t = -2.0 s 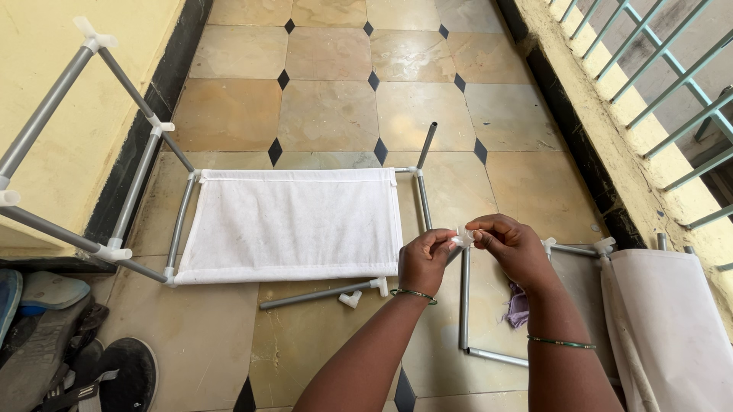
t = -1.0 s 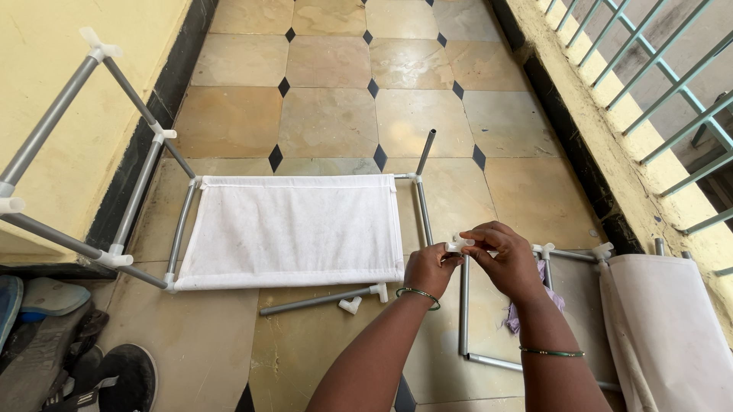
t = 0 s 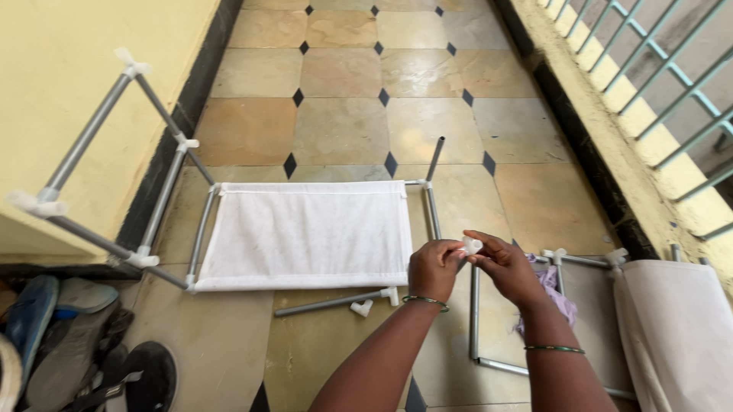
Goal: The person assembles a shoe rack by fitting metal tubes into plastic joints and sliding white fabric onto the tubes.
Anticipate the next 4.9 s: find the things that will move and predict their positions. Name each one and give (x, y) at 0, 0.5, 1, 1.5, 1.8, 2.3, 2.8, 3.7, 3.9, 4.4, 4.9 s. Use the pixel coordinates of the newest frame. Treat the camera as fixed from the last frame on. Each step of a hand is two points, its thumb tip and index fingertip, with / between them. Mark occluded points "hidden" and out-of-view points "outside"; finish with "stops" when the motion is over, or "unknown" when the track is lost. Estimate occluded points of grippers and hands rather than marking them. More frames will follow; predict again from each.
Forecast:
left hand: (463, 251)/(460, 243) (447, 261)/(441, 240) (464, 266)/(464, 258) (464, 265)/(461, 258) (444, 283)/(443, 261) (370, 299)/(368, 280) (370, 296)/(370, 283) (362, 298)/(363, 294) (367, 303)/(366, 295) (364, 314)/(366, 299) (354, 325)/(360, 305)
right hand: (469, 258)/(465, 234) (474, 261)/(479, 228) (469, 258)/(463, 242) (467, 257)/(462, 243) (468, 257)/(463, 244) (466, 265)/(470, 232) (464, 263)/(458, 245) (471, 269)/(472, 237) (468, 262)/(463, 238) (463, 263)/(459, 251) (467, 264)/(462, 254)

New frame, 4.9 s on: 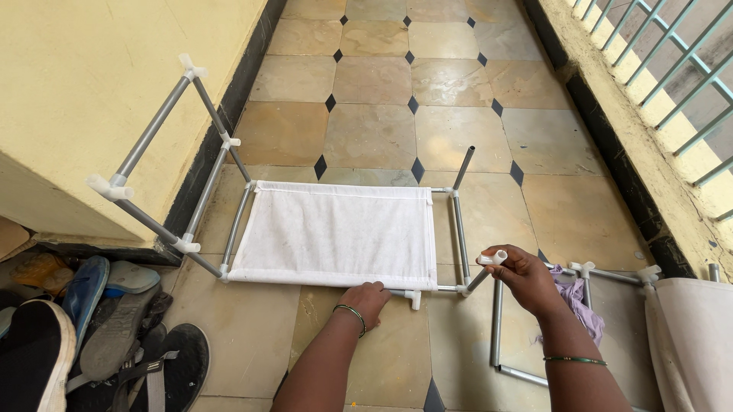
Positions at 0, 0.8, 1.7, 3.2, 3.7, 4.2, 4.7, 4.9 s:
white plastic joint: (494, 259) (494, 252) (489, 257) (489, 290) stops
white plastic joint: hidden (432, 271) (556, 215) (551, 229) (524, 228) (516, 229) (515, 229) (509, 231)
left hand: (375, 322)/(382, 304) (429, 269)/(432, 258) (486, 279)/(484, 273) (479, 304)/(485, 285) (489, 303)/(494, 278) (493, 304)/(497, 279) (502, 294)/(504, 285) (498, 297)/(501, 287)
right hand: (489, 268)/(485, 258) (541, 238)/(534, 230) (562, 222)/(558, 204) (551, 228)/(550, 211) (521, 229)/(521, 217) (513, 228)/(513, 221) (518, 236)/(517, 219) (520, 237)/(513, 215)

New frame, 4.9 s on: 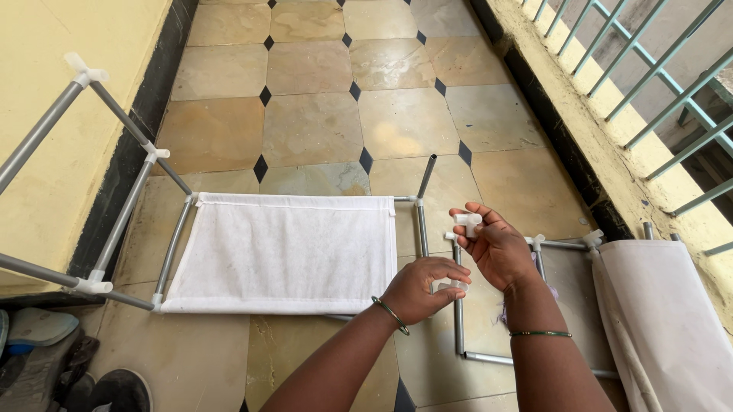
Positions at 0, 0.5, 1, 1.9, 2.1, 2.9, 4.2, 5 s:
white plastic joint: (451, 286) (446, 340) stops
white plastic joint: (467, 222) (457, 194) (479, 179) (457, 191) stops
left hand: (462, 294)/(464, 283) (432, 181)/(426, 151) (439, 178)/(442, 157) (456, 206)/(455, 198) (458, 206)/(455, 198) (457, 204)/(454, 198) (461, 192)/(459, 173) (450, 207)/(449, 183)
right hand: (478, 228)/(469, 206) (459, 208)/(461, 183) (482, 184)/(482, 169) (464, 196)/(460, 182) (462, 195)/(462, 180) (462, 186)/(460, 180) (476, 196)/(469, 193) (459, 190)/(462, 184)

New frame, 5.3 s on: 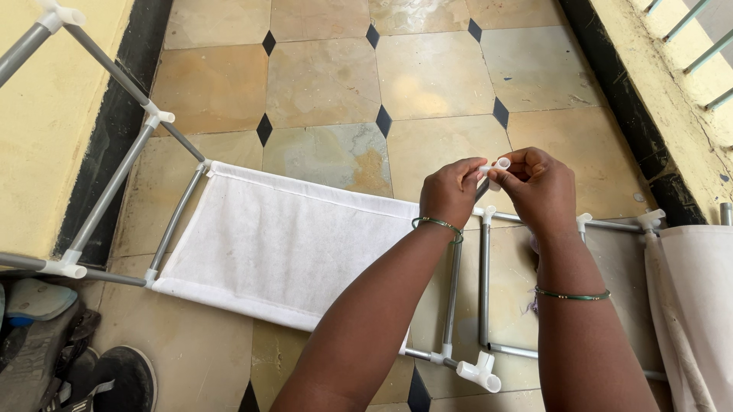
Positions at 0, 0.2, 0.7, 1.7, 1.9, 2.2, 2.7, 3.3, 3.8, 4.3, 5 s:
white plastic joint: (494, 168) (498, 170) (509, 167) (496, 172) (496, 169) (494, 169) (496, 164) (498, 157) (490, 167) (497, 166) (502, 170)
left hand: (478, 171)/(482, 157) (483, 181)/(486, 157) (489, 192)/(492, 168) (491, 190)/(490, 160) (490, 176)/(490, 159) (486, 169)/(492, 154) (486, 180)/(487, 161) (490, 173)/(485, 144) (493, 177)/(489, 154) (491, 166)/(491, 158) (489, 177)/(489, 164)
right hand: (494, 172)/(502, 164) (498, 170)/(505, 158) (511, 173)/(509, 154) (498, 177)/(510, 171) (499, 177)/(511, 171) (503, 174)/(508, 164) (496, 180)/(500, 155) (507, 164)/(506, 152) (505, 157)/(498, 152) (502, 164)/(500, 156) (505, 169)/(500, 163)

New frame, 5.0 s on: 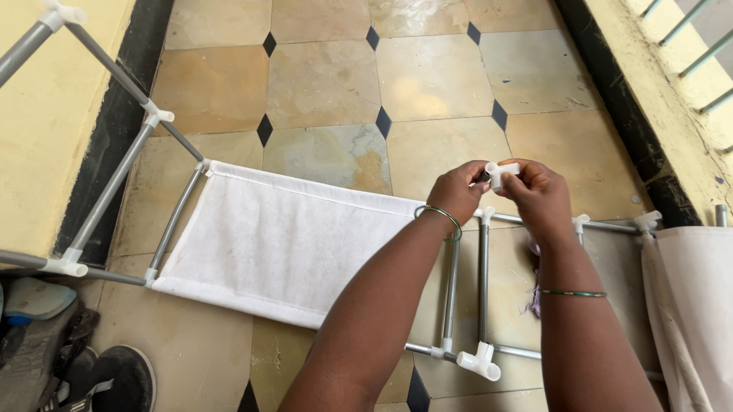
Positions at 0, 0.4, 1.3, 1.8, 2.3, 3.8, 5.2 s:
white plastic joint: (479, 363) (479, 363) (479, 363) (479, 363) (479, 363) (472, 280) (469, 249)
white plastic joint: (500, 173) (484, 168) (480, 174) (482, 173) (493, 175) (494, 126) (494, 126)
tube rack frame with white fabric shelf: (293, 247) (291, 241) (291, 242) (289, 243) (290, 245) (295, 240) (275, 243)
gray metal tube with white end joint: hidden hidden hidden hidden hidden (323, 339) (607, 407)
left hand: (488, 180)/(488, 167) (484, 180)/(485, 171) (468, 200)/(470, 179) (474, 193)/(477, 187) (472, 198)/(474, 186) (480, 301)/(474, 298) (482, 303)/(479, 288)
right hand: (504, 172)/(498, 166) (497, 168)/(491, 162) (488, 196)/(484, 162) (482, 195)/(482, 173) (489, 200)/(484, 167) (499, 146)/(509, 126) (550, 245)/(516, 246)

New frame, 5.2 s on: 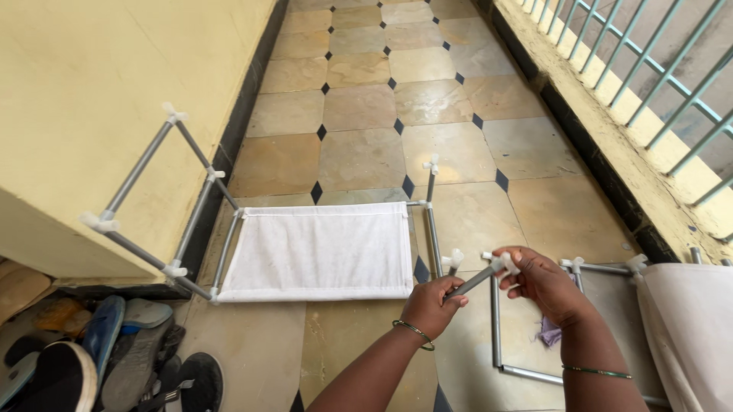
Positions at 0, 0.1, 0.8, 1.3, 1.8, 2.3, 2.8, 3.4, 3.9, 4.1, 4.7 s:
white plastic joint: (454, 260) (454, 260) (449, 259) (450, 291) stops
gray metal tube with white end joint: (474, 280) (487, 273) (521, 260) (556, 235) (513, 282) (534, 274) stops
L-shaped pair of joined metal tubes: (495, 303) (495, 303) (495, 303) (495, 303) (495, 303) (495, 303) (488, 291) (505, 235) (529, 236) (522, 223) (450, 229)
left hand: (465, 299)/(464, 289) (479, 292)/(482, 287) (462, 266)/(456, 252) (464, 300)/(462, 289) (457, 288)/(454, 282) (453, 291)/(451, 283) (455, 290)/(452, 282) (454, 288)/(450, 279) (458, 292)/(454, 272) (443, 301)/(456, 266) (428, 190)/(427, 180)
right hand: (511, 254)/(491, 258) (510, 258)/(497, 243) (544, 230)/(541, 229) (594, 229)/(590, 223) (509, 272)/(513, 272) (545, 282)/(551, 279) (485, 301)/(495, 304) (499, 247)/(497, 230) (530, 235)/(518, 233) (523, 229)/(514, 226) (457, 244)/(462, 229)

